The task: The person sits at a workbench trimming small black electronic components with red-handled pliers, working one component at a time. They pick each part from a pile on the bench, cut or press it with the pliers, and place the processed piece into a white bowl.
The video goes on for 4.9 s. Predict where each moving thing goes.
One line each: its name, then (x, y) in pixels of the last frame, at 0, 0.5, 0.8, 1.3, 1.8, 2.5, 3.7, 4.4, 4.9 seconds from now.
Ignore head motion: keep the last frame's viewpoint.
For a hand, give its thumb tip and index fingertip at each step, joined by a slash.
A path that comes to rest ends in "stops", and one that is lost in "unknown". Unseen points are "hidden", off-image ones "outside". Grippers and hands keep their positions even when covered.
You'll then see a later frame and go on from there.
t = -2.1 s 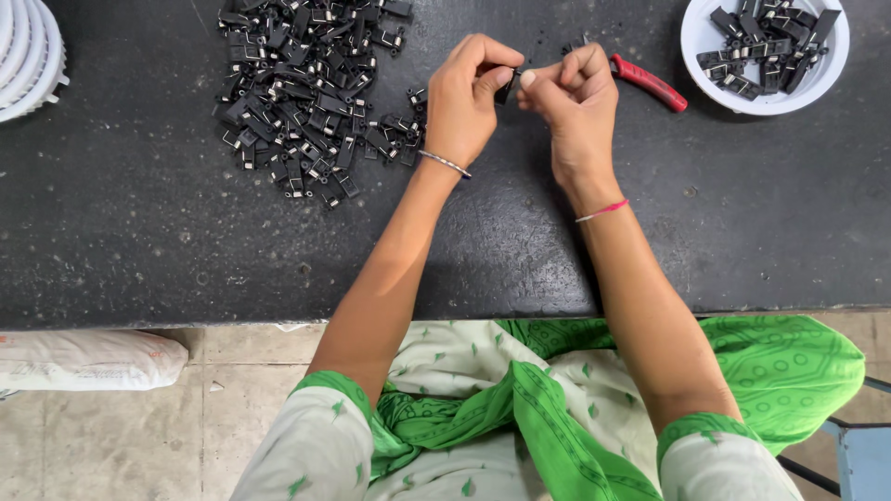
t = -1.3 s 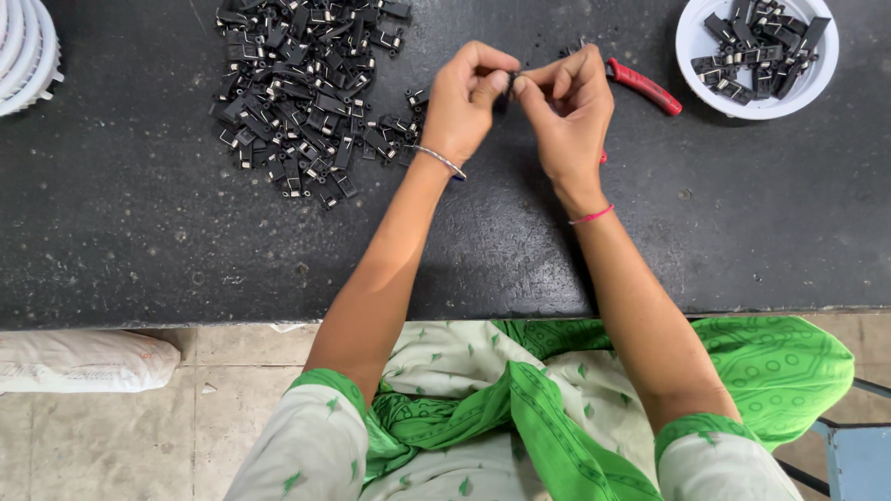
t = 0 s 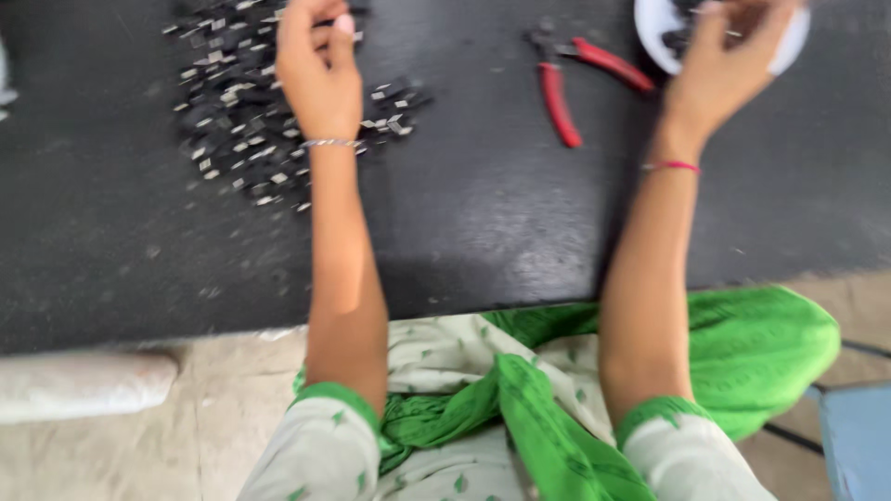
red-handled pliers: (574, 67) (574, 67) (574, 67) (574, 67) (574, 67) (574, 67) (558, 73) (484, 87) (475, 94)
small black component: hidden hidden hidden (402, 41) (461, 75) (461, 75) (406, 68) (387, 64) (389, 64)
left hand: (345, 16)/outside (394, 93)/(383, 83) (385, 91)/(377, 76) (401, 58)/(385, 28) (462, 88)/(450, 51) (456, 67)/(457, 62) (439, 44)/(442, 36) (424, 41)/(427, 30) (428, 46)/(433, 35)
right hand: (722, 3)/outside (528, 49)/(540, 37) (509, 63)/(516, 55) (488, 77)/(490, 65) (475, 70)/(474, 40) (476, 69)/(479, 59) (521, 89)/(573, 34) (453, 94)/(473, 34) (447, 103)/(460, 42)

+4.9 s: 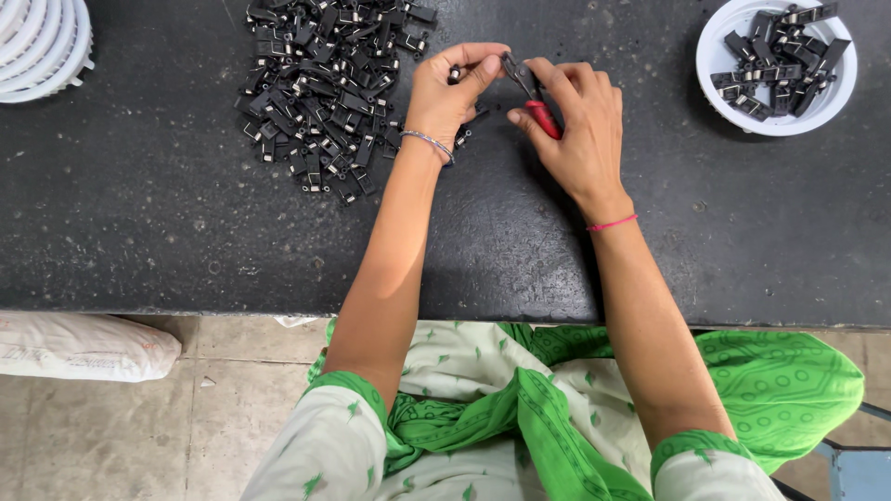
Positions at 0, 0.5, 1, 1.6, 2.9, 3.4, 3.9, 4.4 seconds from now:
red-handled pliers: (542, 111) (540, 113) (537, 113) (640, 97) stops
small black component: (457, 74) (454, 75) (452, 77) (478, 91) (526, 86) (536, 86) (542, 88) (536, 92)
left hand: (497, 61)/(502, 52) (496, 63)/(501, 57) (493, 64)/(498, 58) (520, 85)/(517, 75) (517, 84)/(516, 60) (527, 84)/(516, 56) (542, 83)/(526, 56) (532, 82)/(515, 51)
right hand: (509, 117)/(532, 61) (514, 116)/(531, 69) (523, 115)/(531, 74) (542, 92)/(549, 73) (545, 84)/(556, 71) (552, 83)/(570, 77) (560, 85)/(592, 91) (555, 82)/(590, 83)

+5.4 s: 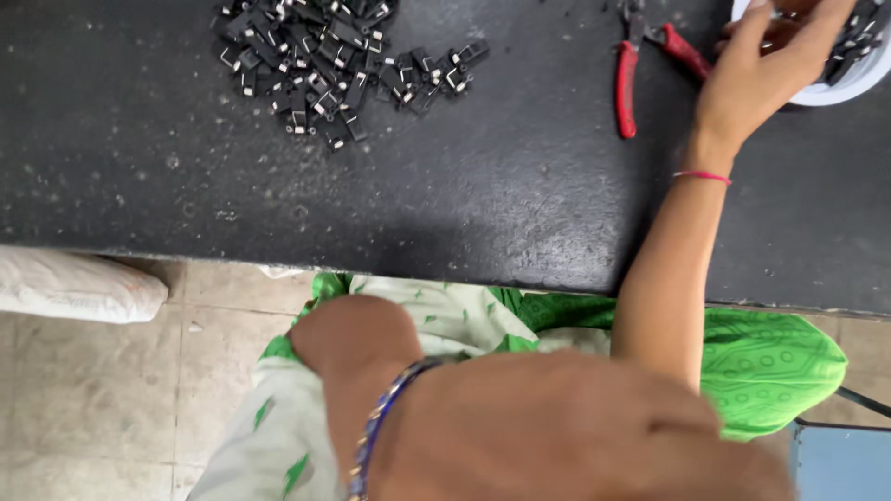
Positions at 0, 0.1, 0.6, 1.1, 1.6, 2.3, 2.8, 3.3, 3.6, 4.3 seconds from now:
small black component: hidden hidden hidden hidden (522, 7) (529, 3) (522, 4) (489, 8) (496, 33) hidden
left hand: outside/(704, 475) outside/(661, 478) outside/(579, 480) (478, 52)/(463, 31) (527, 23)/outside (526, 4)/(531, 7) outside/(520, 4) outside outside outside
right hand: (757, 3)/outside (749, 5)/outside outside/(740, 9) (607, 19)/(619, 6) outside (530, 32)/(537, 26) (535, 28)/(540, 25) (568, 13)/(555, 12) (565, 17)/(550, 17) (569, 20)/(555, 18)

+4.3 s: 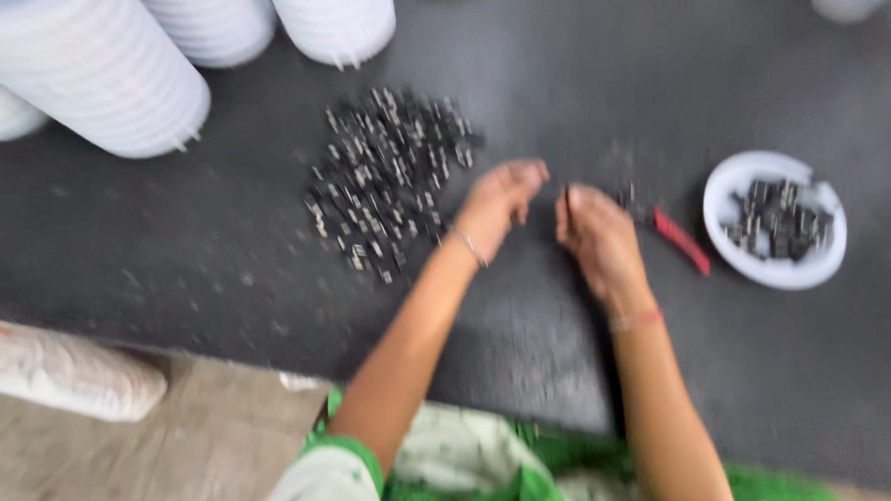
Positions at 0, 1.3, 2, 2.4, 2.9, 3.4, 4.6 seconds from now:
red-handled pliers: (654, 227) (642, 223) (567, 227) (564, 228) (560, 228) (582, 223) (560, 230)
left hand: (532, 178)/(542, 169) (532, 182)/(533, 176) (524, 185)/(527, 179) stops
right hand: (579, 200)/(568, 196) (626, 218)/(654, 203) (544, 223)/(563, 190) (542, 225)/(561, 193) (550, 225)/(558, 196) (572, 215)/(584, 188) (552, 230)/(559, 196)

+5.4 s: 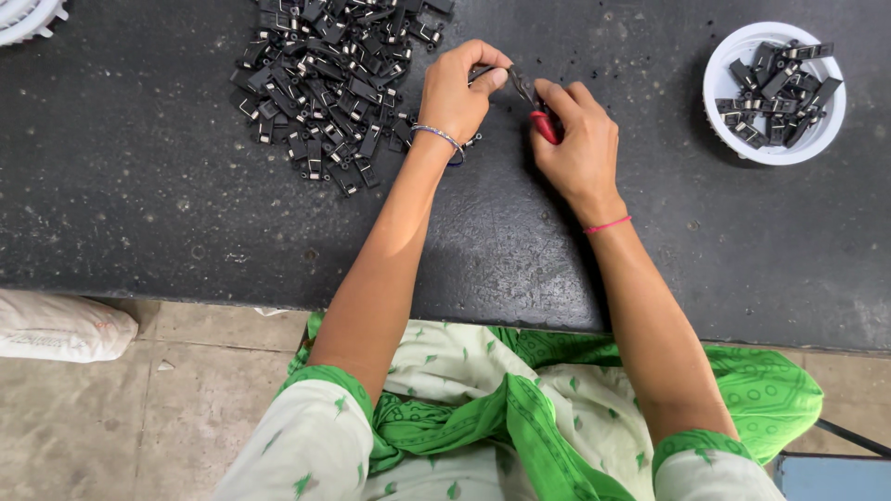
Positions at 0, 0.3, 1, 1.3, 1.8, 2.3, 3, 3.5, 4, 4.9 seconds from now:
red-handled pliers: (543, 120) (554, 119) (668, 112) stops
small black component: (477, 74) (476, 74) (495, 99) (490, 96) (497, 92) (510, 84) (513, 88) (519, 87) (523, 82) hidden
left hand: (501, 73)/(501, 63) (501, 72)/(503, 63) (526, 94)/(531, 91) (522, 89)/(528, 90) (503, 76)/(520, 58) (507, 68)/(508, 55) (516, 76)/(512, 63) (526, 75)/(520, 59) (527, 73)/(523, 58) (427, 58)/(431, 41)
right hand: (542, 119)/(539, 83) (553, 114)/(555, 80) (547, 97)/(548, 78) (560, 92)/(561, 80) (574, 84)/(571, 75) (552, 94)/(554, 82) (534, 107)/(540, 99) (535, 106)/(540, 101) (544, 99)/(548, 94) (753, 100)/(773, 112)

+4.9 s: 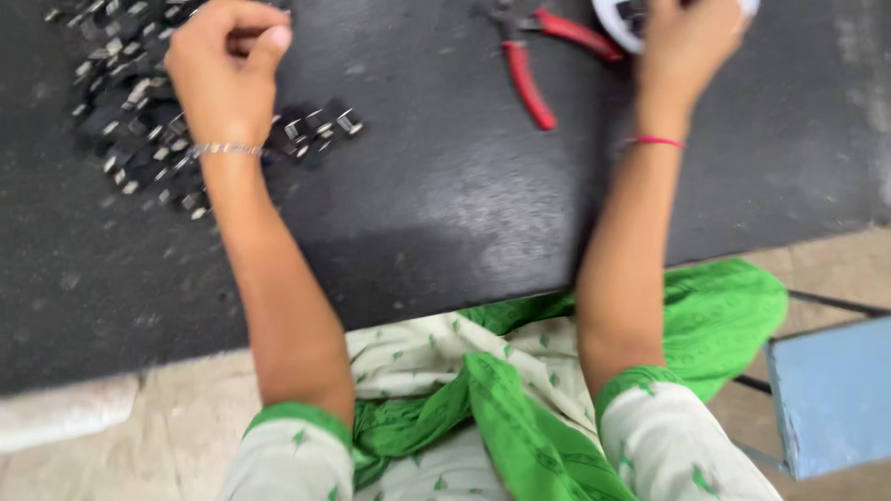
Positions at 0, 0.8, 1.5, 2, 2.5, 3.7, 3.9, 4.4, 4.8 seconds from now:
red-handled pliers: (543, 50) (543, 50) (543, 50) (543, 50) (543, 50) (537, 47) (547, 12) (452, 52) (427, 72)
small black component: (338, 122) (373, 93) (393, 63) (411, 55) (379, 59) hidden hidden hidden hidden
left hand: (288, 39)/(283, 18) (385, 113)/(369, 86) (418, 81)/(405, 55) (430, 66)/(417, 40) (392, 69)/(379, 39) (376, 14)/outside (384, 16)/(386, 3) (381, 6)/outside (392, 16)/(397, 3)
right hand: outside (489, 36)/(491, 14) (421, 70)/(425, 56) (442, 56)/(442, 45) (489, 5)/(495, 6) (508, 75)/(551, 12) (542, 21)/(563, 3) (441, 37)/outside (421, 70)/(436, 13)

